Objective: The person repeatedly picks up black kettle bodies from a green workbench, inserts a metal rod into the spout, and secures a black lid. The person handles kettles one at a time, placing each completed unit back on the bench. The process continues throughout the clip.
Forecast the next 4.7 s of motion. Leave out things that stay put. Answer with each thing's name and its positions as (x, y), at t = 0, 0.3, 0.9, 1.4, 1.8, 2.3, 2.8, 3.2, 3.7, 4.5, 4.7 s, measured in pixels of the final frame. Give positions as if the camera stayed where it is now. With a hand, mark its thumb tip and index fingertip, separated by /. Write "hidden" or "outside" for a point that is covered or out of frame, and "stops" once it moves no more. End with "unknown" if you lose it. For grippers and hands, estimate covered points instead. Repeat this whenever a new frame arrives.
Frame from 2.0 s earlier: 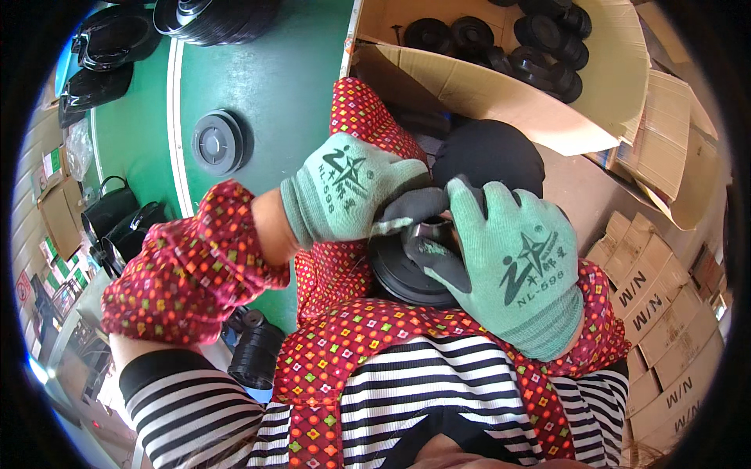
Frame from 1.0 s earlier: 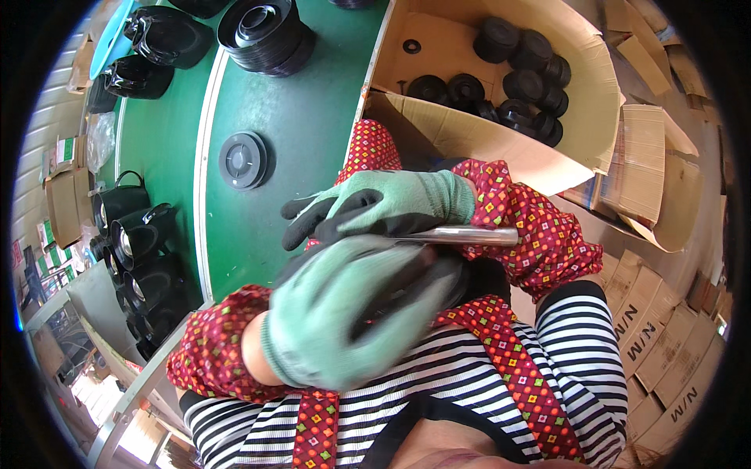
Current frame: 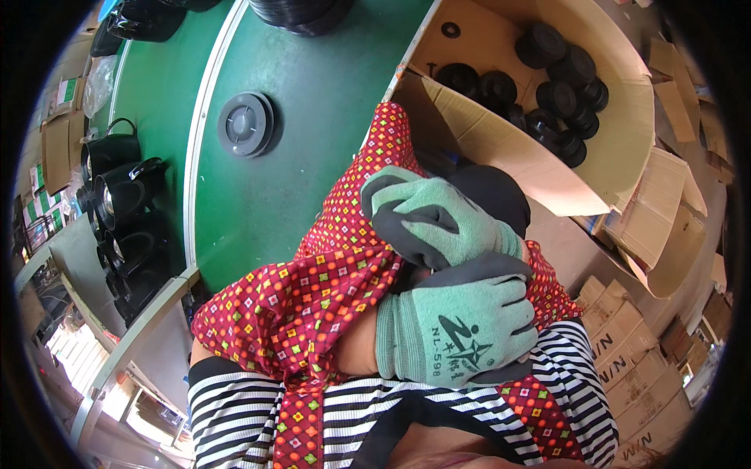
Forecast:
black kettle body: hidden hidden (425, 308) (388, 204) (166, 35) (160, 28) stops
metal T-handle wrench: hidden hidden (242, 230) (247, 250) stops
black kettle body: (126, 193) (126, 193) (126, 193) (126, 193) (126, 193) (126, 193) (126, 193) (126, 193) (122, 188) (274, 323) (256, 333)
left hand: (501, 362)/(520, 334) (490, 355)/(528, 318) (284, 196)/(281, 173) (341, 291)/(319, 248) (179, 60)/(182, 57) (153, 47)/(127, 83) (129, 106)/(119, 114) (74, 144)/(79, 147) (146, 172)/(127, 158) (237, 284)/(227, 240) (268, 277)/(281, 240)
right hand: (388, 239)/(392, 206) (398, 206)/(394, 167) (431, 312)/(445, 258) (498, 101)/(432, 84) (299, 138)/(289, 127) (178, 311)/(145, 277) (233, 397)/(195, 398) (247, 401)/(219, 384) (244, 332)/(219, 312) (347, 287)/(316, 217) (255, 341)/(241, 264)

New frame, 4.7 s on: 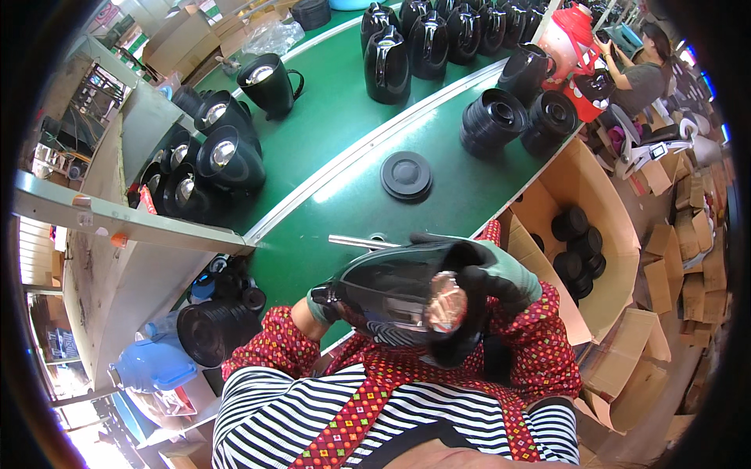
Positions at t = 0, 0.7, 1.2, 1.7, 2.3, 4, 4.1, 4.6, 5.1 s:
metal T-handle wrench: (374, 244) (374, 244) (374, 244) (374, 244) (374, 244) (374, 244) (374, 244) (361, 243) (529, 248)
black kettle body: (405, 293) (361, 259) (442, 284) (507, 295) (490, 311) (512, 307) (505, 312) (470, 343) (508, 329)
round black lid: (406, 176) (423, 189) (509, 285) (544, 295) (524, 322) (548, 323) (549, 320) (494, 315) (451, 310)
left hand: (386, 277)/(407, 259) (348, 253)/(371, 245) (401, 277)/(413, 254) (446, 276)/(436, 233) (440, 288)/(451, 251) (469, 280)/(484, 267) (439, 258)/(462, 258) (337, 250)/(354, 211) (472, 250)/(501, 222)
right hand: (460, 273)/(415, 243) (419, 201)/(427, 159) (505, 320)/(520, 245) (563, 284)/(546, 242) (559, 294)/(519, 271) (558, 340)/(574, 289) (571, 309)/(561, 278) (477, 286)/(474, 282) (536, 257)/(561, 215)

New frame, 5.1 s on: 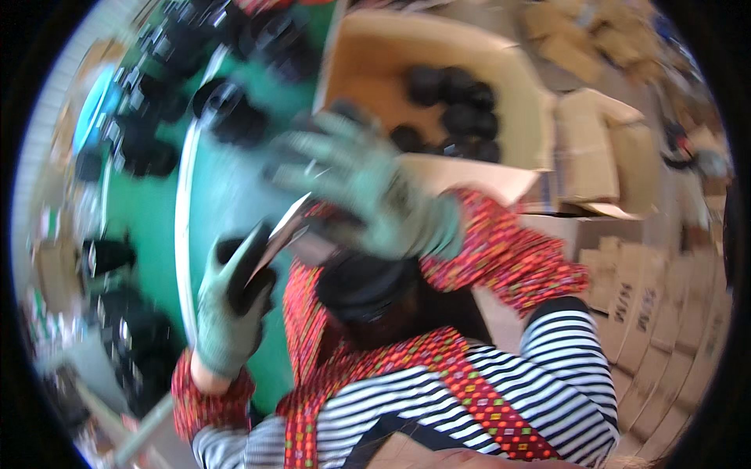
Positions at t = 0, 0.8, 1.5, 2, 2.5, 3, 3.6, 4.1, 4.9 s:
metal T-handle wrench: (293, 234) hidden hidden (341, 263) (322, 231) (253, 292) stops
black kettle body: (371, 307) (371, 307) (371, 307) (371, 307) (371, 307) (353, 299) (133, 232) (122, 204) hidden
round black lid: (366, 281) (366, 281) (366, 281) (366, 281) (366, 281) (378, 215) hidden hidden hidden
stack of black lids: (424, 83) (424, 83) (424, 83) (424, 83) (424, 83) (424, 83) (424, 83) (424, 83) (408, 87)
left hand: (266, 280)/(261, 229) (390, 352)/(400, 311) (367, 283)/(333, 196) (330, 260)/(338, 235) (298, 241)/(293, 220) (272, 308)/(231, 282) (144, 264)/(146, 260) (107, 219)/(109, 219) (408, 101)/(404, 74)
right hand: (315, 227)/(275, 175) (346, 244)/(324, 238) (359, 274)/(327, 235) (378, 273)/(344, 216) (385, 261)/(343, 218) (368, 259)/(363, 229) (271, 197)/(266, 196) (393, 141)/(384, 143) (419, 99)/(412, 105)

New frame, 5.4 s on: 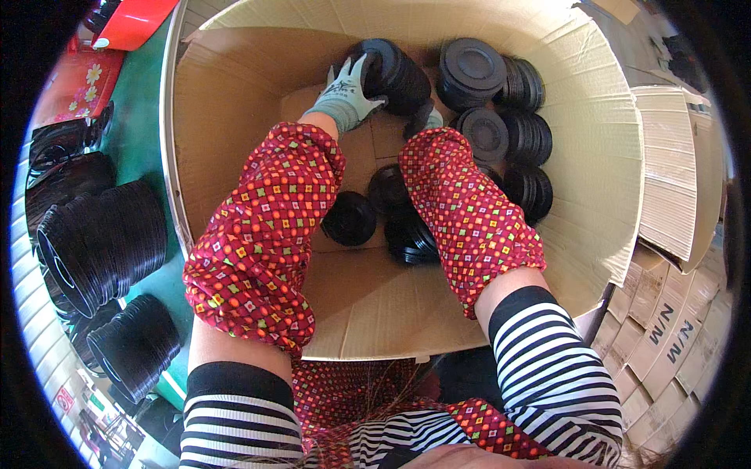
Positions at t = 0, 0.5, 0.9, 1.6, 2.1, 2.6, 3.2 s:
stack of black lids: (393, 77) (370, 55) (182, 375) (193, 406) (198, 430) stops
black kettle body: (127, 370) (127, 370) (127, 370) (127, 370) (126, 358) outside outside
left hand: (384, 101)/(369, 52) (388, 102)/(349, 36) (229, 412)/(150, 397) (225, 419)/(160, 408) (134, 353)/(123, 359) outside outside
right hand: (432, 89)/(423, 89) (433, 51)/(407, 38) (260, 238)/(238, 237) (242, 294)/(225, 274) (283, 435)/(279, 403) outside/(187, 448) outside

